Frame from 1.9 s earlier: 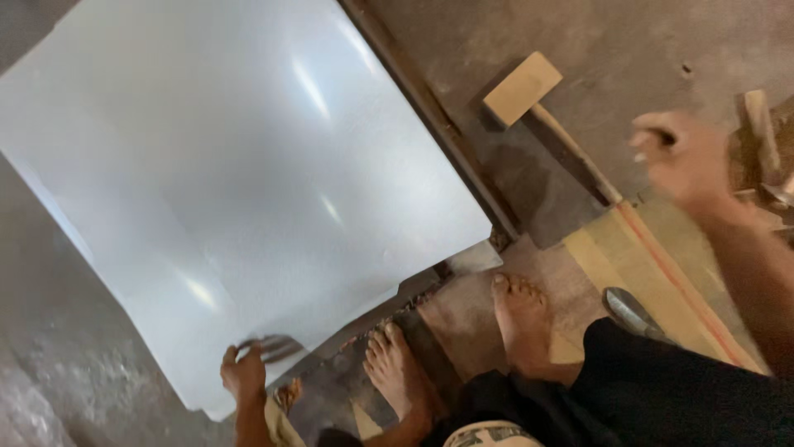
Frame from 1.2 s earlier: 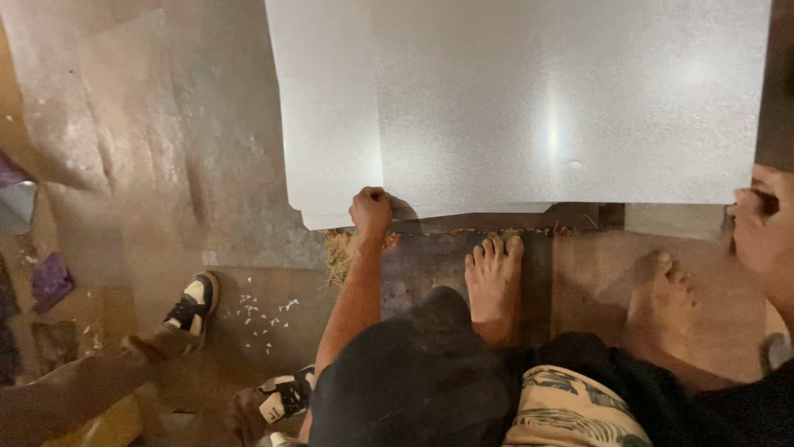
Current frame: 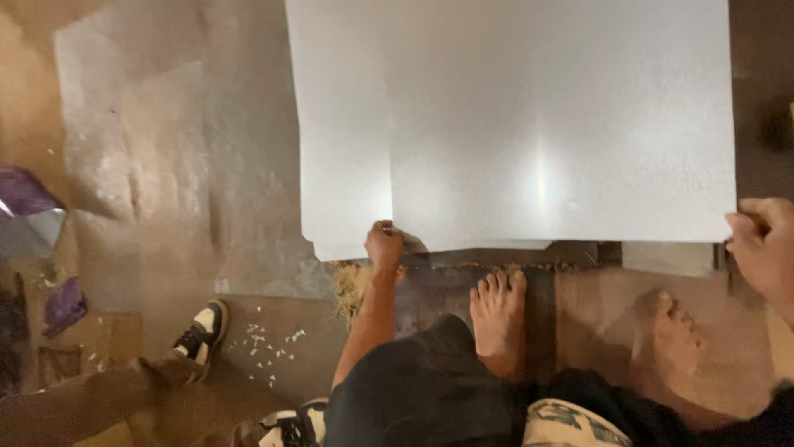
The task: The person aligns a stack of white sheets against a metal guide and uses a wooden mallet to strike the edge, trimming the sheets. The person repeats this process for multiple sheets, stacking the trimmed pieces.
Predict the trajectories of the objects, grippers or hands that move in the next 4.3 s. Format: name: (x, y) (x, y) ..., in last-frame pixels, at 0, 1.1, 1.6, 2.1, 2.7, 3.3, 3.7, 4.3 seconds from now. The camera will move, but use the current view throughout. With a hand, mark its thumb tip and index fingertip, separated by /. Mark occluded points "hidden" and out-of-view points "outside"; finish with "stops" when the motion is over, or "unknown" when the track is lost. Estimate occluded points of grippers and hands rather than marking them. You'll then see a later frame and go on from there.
large silver-white metal sheet: (515, 118) (448, 64) (490, 14) (506, 50) (484, 106) (505, 87) (514, 66) (522, 39)
wooden mallet: hidden hidden outside outside outside (736, 261) outside (748, 256)
left hand: (396, 226)/(389, 219) (422, 172)/(429, 161) (682, 136)/(722, 119) (664, 160)/(673, 150) (672, 177)/(682, 160) (659, 171)/(670, 159) (657, 170)/(667, 156) (653, 169)/(662, 151)

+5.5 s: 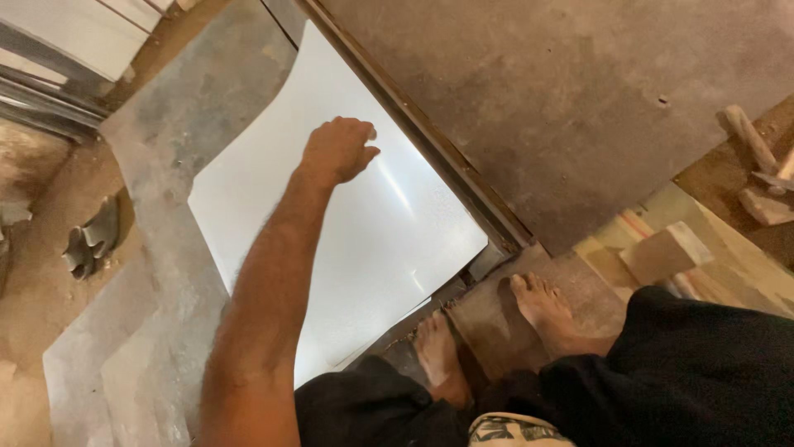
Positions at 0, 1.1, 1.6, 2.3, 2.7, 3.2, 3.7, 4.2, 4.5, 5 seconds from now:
large silver-white metal sheet: (341, 223) (311, 207) (306, 201) (305, 198) (302, 197) stops
wooden mallet: (666, 258) (402, 14) (334, 11) (334, 12) (309, 12) outside outside outside (314, 16) outside
left hand: (374, 154)/(369, 140) (381, 100)/(363, 90) stops
right hand: (522, 290)/(523, 276) (449, 59)/(452, 76) (369, 40)/(373, 56) (367, 35)/(374, 48) (347, 16)/(357, 19) (345, 6)/(353, 11) (361, 13)/(368, 27) (354, 29)/(363, 37) (356, 24)/(368, 25) (365, 35)/(378, 35)

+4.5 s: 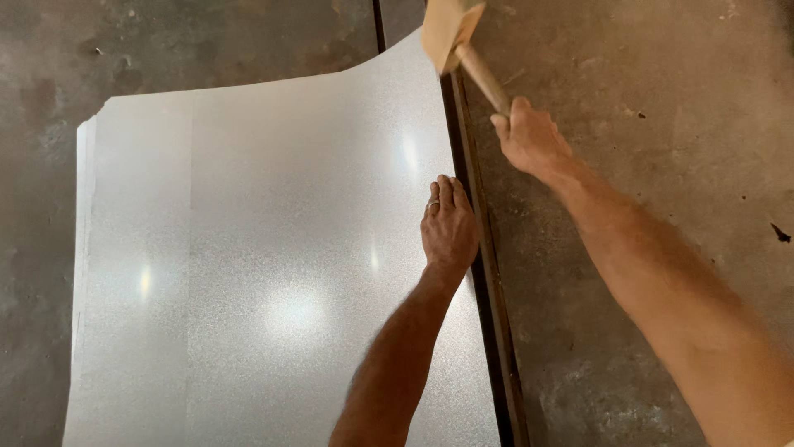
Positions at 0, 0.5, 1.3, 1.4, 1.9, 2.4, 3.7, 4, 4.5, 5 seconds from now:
large silver-white metal sheet: (270, 267) (268, 264) (267, 267) (266, 270) (272, 264) (273, 259) (276, 250) (277, 249) (277, 246) (282, 259)
wooden mallet: (454, 37) (518, 19) (565, 78) (486, 127) (607, 97) (720, 52) (533, 78) (548, 56) (486, 47) (507, 97)
left hand: (462, 209)/(450, 179) (465, 209)/(451, 175) (462, 207)/(449, 175) (461, 208)/(449, 177) (456, 208)/(444, 180) (457, 211)/(444, 182) (457, 217)/(445, 188) (457, 217)/(444, 188) (456, 216)/(444, 189) (480, 250)/(448, 203)
right hand: (504, 99)/(515, 107) (511, 133)/(524, 141) (529, 194)/(537, 201) (524, 206)/(532, 214) (536, 178)/(521, 201) (549, 161)/(528, 184) (506, 135)/(495, 155) (508, 125)/(496, 146) (498, 107)/(487, 125) (517, 175)/(523, 191)

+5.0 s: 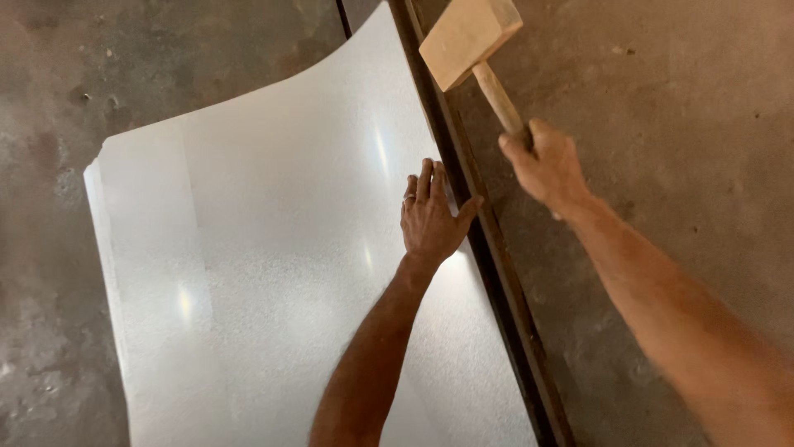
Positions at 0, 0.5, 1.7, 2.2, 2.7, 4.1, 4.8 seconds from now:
large silver-white metal sheet: (285, 255) (314, 293) (317, 297) (308, 308) (312, 312) (317, 292) (291, 274)
wooden mallet: (473, 50) (447, 122) (504, 204) (545, 256) (549, 318) outside (508, 76)
left hand: (476, 211)/(437, 171) (485, 322)/(452, 238) (481, 315)/(448, 231) (477, 312)/(447, 230) (471, 310)/(445, 231) (476, 227)/(445, 192) (457, 225)/(440, 192)
right hand: (498, 128)/(507, 144) (504, 188)/(516, 201) (536, 303)/(547, 311) (558, 362)/(572, 373) (582, 435)/(599, 444) (618, 382)/(620, 380) (534, 168)/(522, 174)

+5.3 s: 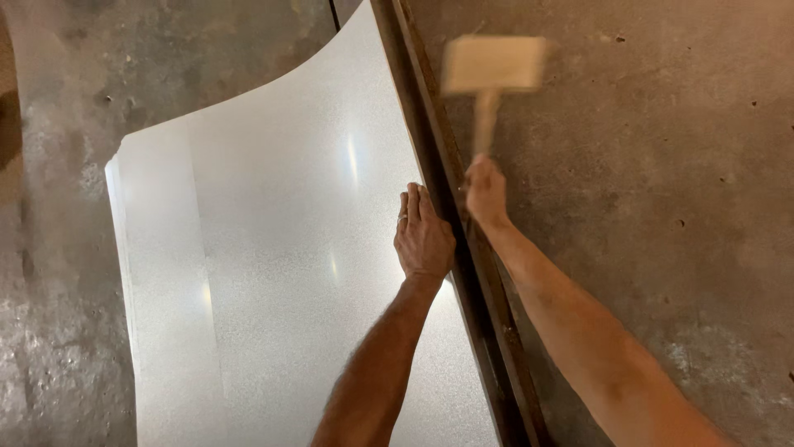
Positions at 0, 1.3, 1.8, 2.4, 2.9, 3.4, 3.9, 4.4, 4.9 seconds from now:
large silver-white metal sheet: (279, 255) (281, 294) (284, 309) (284, 307) (282, 303) (281, 303) (283, 300) (281, 295) (284, 279)
wooden mallet: (493, 75) (472, 141) (668, 176) (692, 172) (537, 148) (503, 168) (562, 119) (466, 125) (543, 112)
left hand: (436, 219)/(418, 188) (456, 281)/(435, 243) (458, 281)/(437, 243) (460, 283)/(437, 244) stops
right hand: (484, 142)/(474, 164) (525, 217)/(528, 214) (568, 273)/(549, 287) (567, 257)/(548, 279) (540, 234)/(527, 256) (521, 221)/(512, 245) (528, 195)/(519, 218) (501, 174)/(495, 193) (498, 180)/(491, 199)

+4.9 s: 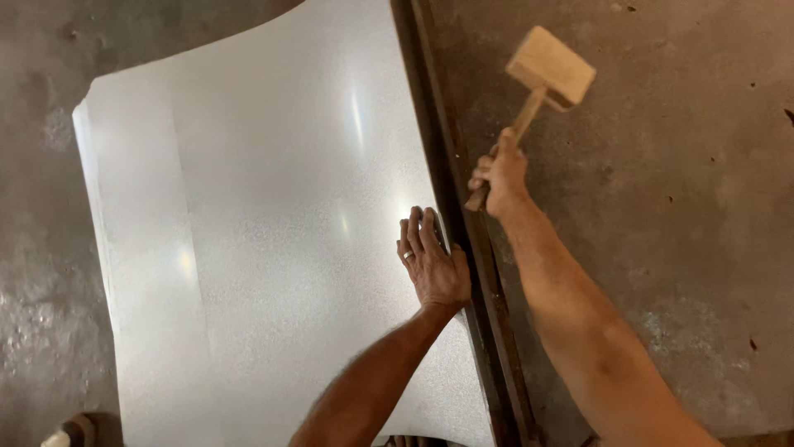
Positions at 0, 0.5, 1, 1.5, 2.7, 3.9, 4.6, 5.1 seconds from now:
large silver-white metal sheet: (273, 236) (279, 248) (282, 263) (280, 260) (291, 249) (302, 269) (307, 271) (312, 275)
wooden mallet: (546, 77) (539, 181) (616, 297) (603, 256) (553, 198) (728, 391) (525, 280) (651, 363)
left hand: (456, 250)/(425, 210) (439, 242)/(430, 213) (437, 241)/(434, 212) (436, 245)/(433, 216) (434, 248)/(431, 217) (430, 293)/(438, 251) (432, 297)/(443, 253) (439, 323)/(447, 283)
right hand: (495, 147)/(486, 167) (544, 265)/(546, 275) (558, 356)/(549, 360) (577, 329)/(554, 341) (536, 252)/(518, 274) (594, 404)/(561, 395) (538, 360)/(524, 372) (584, 416)/(568, 423)

